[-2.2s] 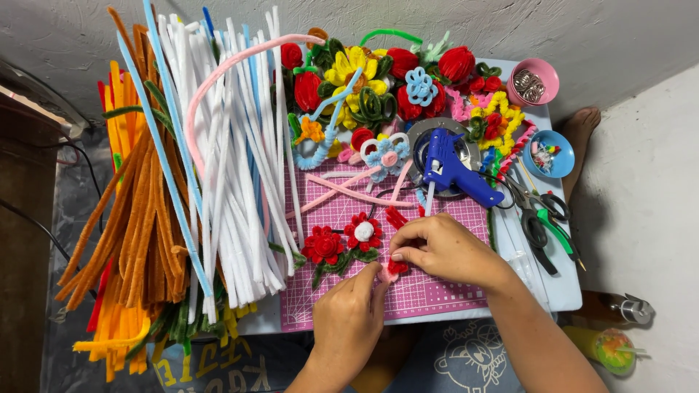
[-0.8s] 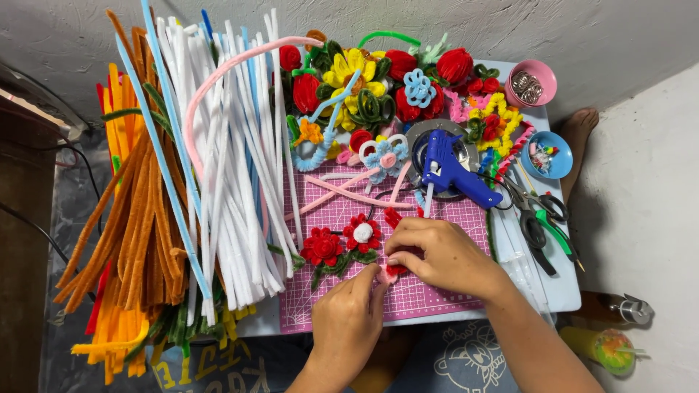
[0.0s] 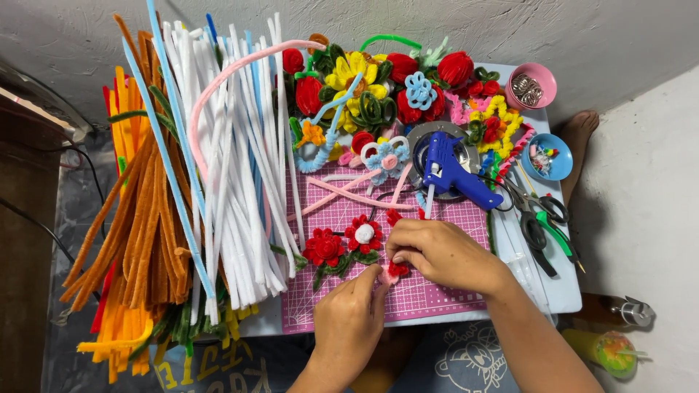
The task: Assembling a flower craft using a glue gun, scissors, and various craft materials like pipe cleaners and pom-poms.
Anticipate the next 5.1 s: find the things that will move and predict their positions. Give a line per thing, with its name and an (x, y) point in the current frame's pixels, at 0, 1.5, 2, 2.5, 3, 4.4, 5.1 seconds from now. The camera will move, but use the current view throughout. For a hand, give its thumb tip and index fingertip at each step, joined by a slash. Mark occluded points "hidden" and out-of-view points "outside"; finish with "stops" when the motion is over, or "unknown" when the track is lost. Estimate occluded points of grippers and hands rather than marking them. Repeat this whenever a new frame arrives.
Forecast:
red pipe cleaner petal: hidden hidden hidden hidden hidden (438, 264) (394, 261)
right hand: (398, 256)/(395, 260) (394, 258)/(388, 258) (392, 259)/(388, 259) (402, 264)/(398, 254) (399, 264)/(391, 253) (441, 264)/(435, 259) (395, 259)/(390, 256)

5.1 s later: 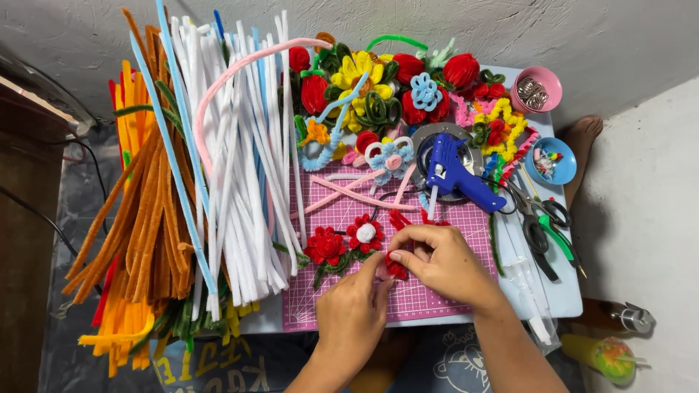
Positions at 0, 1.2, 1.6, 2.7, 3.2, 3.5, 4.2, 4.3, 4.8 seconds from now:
left hand: (388, 280)/(382, 256) (390, 278)/(380, 258) (389, 277)/(381, 260) (389, 277)/(381, 259) (391, 276)/(384, 263) (388, 277)/(377, 256) (381, 285)/(382, 271) (389, 287)/(388, 271) (386, 279)/(381, 267)
right hand: (393, 258)/(387, 255) (393, 256)/(386, 258) (392, 255)/(390, 254) (392, 257)/(389, 248) (389, 259)/(391, 258) (389, 260)/(391, 258) (415, 264)/(413, 263) (412, 264)/(407, 257) (401, 267)/(397, 264)

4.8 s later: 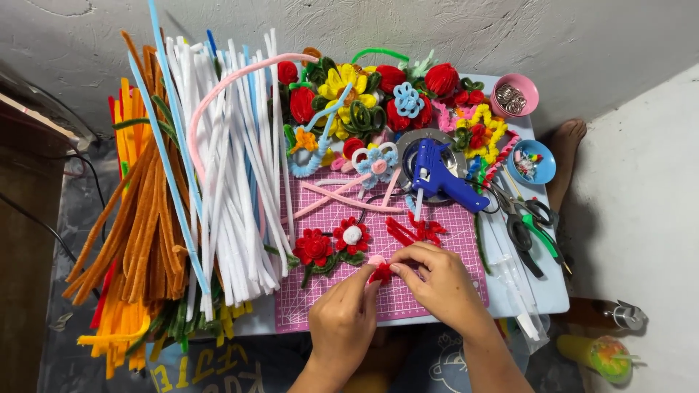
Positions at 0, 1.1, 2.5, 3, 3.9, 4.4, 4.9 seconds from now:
red pipe cleaner petal: (435, 241) (435, 241) (398, 269) (390, 268) (387, 274) stops
left hand: (378, 279)/(372, 267) (383, 270)/(371, 258) (379, 269)/(374, 249) stops
right hand: (392, 267)/(389, 264) (456, 246)/(448, 235) (405, 270)/(405, 261) (396, 270)/(397, 269) (394, 272)/(393, 269) (392, 272)/(390, 269) (390, 267)/(390, 263)

